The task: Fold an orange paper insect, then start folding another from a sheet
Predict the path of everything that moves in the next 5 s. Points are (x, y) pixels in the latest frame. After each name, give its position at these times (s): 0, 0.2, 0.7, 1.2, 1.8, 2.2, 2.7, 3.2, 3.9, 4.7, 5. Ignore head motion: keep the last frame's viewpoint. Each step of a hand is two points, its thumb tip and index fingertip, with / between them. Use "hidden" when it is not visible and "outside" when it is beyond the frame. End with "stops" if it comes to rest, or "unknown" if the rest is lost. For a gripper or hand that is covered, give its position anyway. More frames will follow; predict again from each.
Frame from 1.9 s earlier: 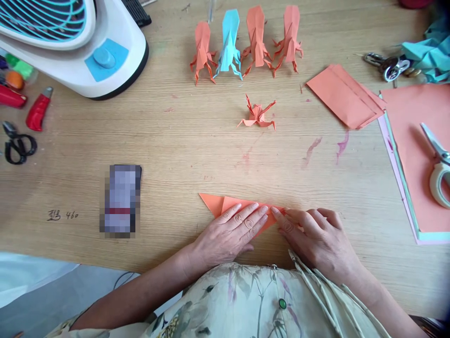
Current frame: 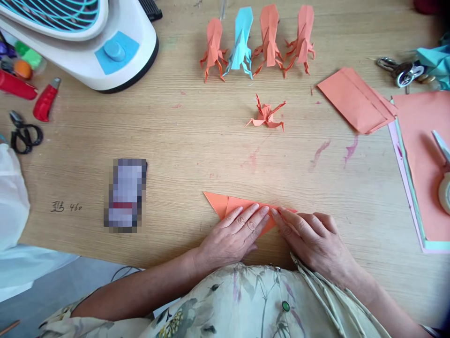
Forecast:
left hand: (257, 243)/(267, 217) (256, 243)/(266, 217) (256, 242)/(265, 216) (256, 246)/(262, 216) (254, 243)/(258, 215) (255, 243)/(259, 214) (254, 246)/(256, 214) (251, 245)/(252, 212) (253, 246)/(257, 216) (241, 230)/(247, 219) (234, 229)/(240, 222)
right hand: (293, 229)/(272, 216) (293, 230)/(271, 217) (286, 228)/(272, 217) (285, 228)/(269, 217) (277, 229)/(267, 217) (271, 228)/(263, 215) (269, 231)/(261, 215) (267, 225)/(254, 212) (268, 214)/(248, 208) stops

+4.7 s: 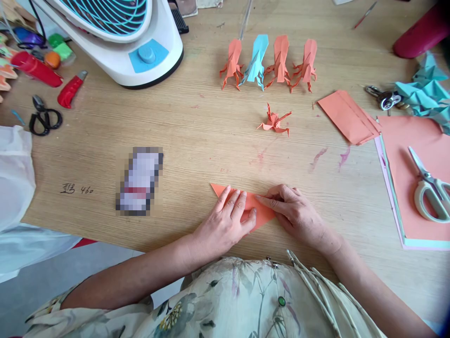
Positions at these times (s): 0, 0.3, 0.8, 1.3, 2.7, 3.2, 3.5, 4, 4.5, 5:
left hand: (247, 221)/(253, 210) (240, 219)/(246, 213) (241, 223)/(246, 213) (228, 223)/(236, 215) (240, 232)/(243, 209) (241, 236)/(245, 208) (244, 241)/(247, 209) (242, 236)/(246, 208) (241, 233)/(246, 208) (259, 242)/(258, 208)
right hand: (272, 205)/(254, 198) (274, 207)/(253, 198) (264, 209)/(245, 196) (264, 209)/(247, 196) (283, 236)/(263, 223) (273, 232)/(255, 220) (289, 250)/(268, 235) (299, 261)/(280, 244) (292, 247)/(284, 239) (279, 231)/(281, 238)

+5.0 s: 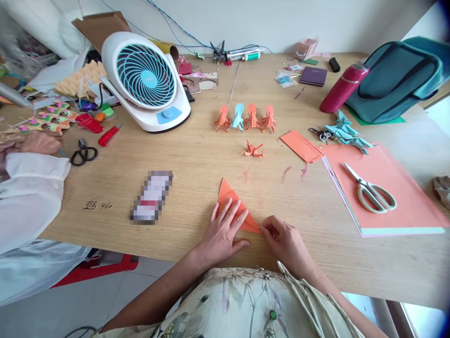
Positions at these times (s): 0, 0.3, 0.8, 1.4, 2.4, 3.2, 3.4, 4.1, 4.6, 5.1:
orange paper folded into a triangle: (233, 210) (231, 207) (245, 192) (261, 201) (255, 191) (245, 199) (245, 198) (253, 192) (254, 196) (254, 197)
left hand: (249, 242)/(246, 212) (235, 219)/(247, 203) (229, 182)/(236, 172) (254, 195)/(249, 201) (249, 190)/(247, 200) (247, 188)/(251, 189) (247, 188)/(250, 189) (248, 187)/(253, 186) (247, 187)/(250, 186) (244, 185)/(243, 189)
right hand: (263, 228)/(265, 234) (257, 223)/(256, 225) (257, 190)/(250, 186) (261, 190)/(257, 192) (260, 191)/(259, 189) (258, 193)/(251, 191) (258, 193)/(252, 191) (259, 190)/(263, 188) (264, 186)/(266, 185) (271, 184)/(269, 182)

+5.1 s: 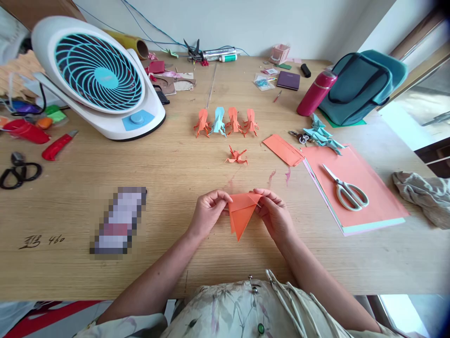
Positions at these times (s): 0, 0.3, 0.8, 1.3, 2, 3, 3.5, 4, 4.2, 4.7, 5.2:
orange paper folded into a triangle: (242, 210) (242, 210) (234, 194) (236, 190) (237, 188) (236, 193) (243, 207) (242, 218) (243, 218) (242, 217) (230, 201)
left hand: (231, 198)/(230, 203) (236, 201)/(227, 200) (227, 192)/(217, 185) (234, 199)/(234, 193) (234, 201)/(240, 200) (234, 200)/(229, 195) (243, 213)/(245, 210) (242, 215)/(243, 217) (241, 215)/(244, 217) (242, 214)/(244, 216) (226, 209)/(236, 209)
right hand: (259, 195)/(257, 192) (260, 195)/(257, 195) (244, 204)/(241, 200) (239, 209)/(249, 215) (234, 209)/(244, 217) (236, 221)/(227, 218) (247, 212)/(250, 214) (247, 213)/(250, 215) (247, 212)/(250, 216) (247, 213)/(249, 217) (253, 211)/(251, 214)

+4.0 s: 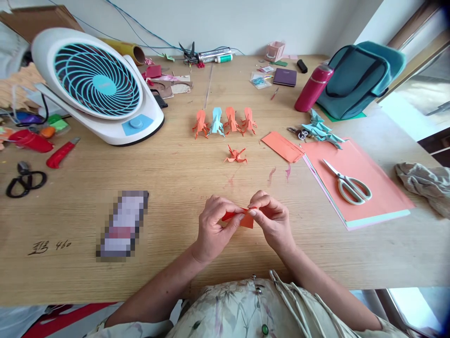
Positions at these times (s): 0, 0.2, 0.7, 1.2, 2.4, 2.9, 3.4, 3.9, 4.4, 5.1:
orange paper folded into a triangle: (243, 216) (243, 216) (242, 215) (230, 200) (237, 186) (226, 187) (228, 188) (229, 187) (231, 188) (240, 196)
left hand: (242, 213)/(244, 215) (242, 213)/(244, 215) (242, 212)/(244, 214) (227, 208)/(236, 207) (234, 201)/(232, 207) (239, 202)/(233, 213) (241, 203)/(238, 213) (242, 204)/(237, 214) (235, 200)/(229, 209) (237, 203)/(228, 215)
right hand: (248, 211)/(250, 213) (247, 210)/(251, 214) (247, 211)/(249, 215) (253, 209)/(251, 211) (247, 208)/(243, 222) (240, 206)/(241, 224) (239, 208)/(243, 225) (234, 215)/(241, 223) (235, 215)/(243, 225) (234, 216)/(239, 219)

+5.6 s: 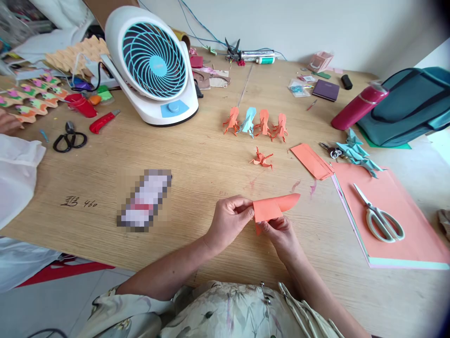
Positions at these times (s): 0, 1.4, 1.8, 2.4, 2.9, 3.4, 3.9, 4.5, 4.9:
orange paper folded into a triangle: (271, 207) (276, 214) (272, 207) (266, 202) (257, 198) (253, 186) (257, 186) (259, 188) (251, 193)
left hand: (264, 208)/(261, 214) (254, 204)/(262, 208) (253, 199)/(252, 205) (252, 203)/(246, 207) (254, 208)/(246, 209) (248, 194)/(235, 202) (255, 198)/(243, 203) (258, 202)/(247, 207) (263, 210)/(257, 207)
right hand: (257, 220)/(261, 231) (260, 221)/(259, 227) (258, 221)/(260, 228) (259, 218)/(262, 224) (261, 216)/(267, 223) (271, 210)/(269, 211) (278, 206)/(274, 212) (281, 204)/(277, 213) (274, 206)/(272, 216)

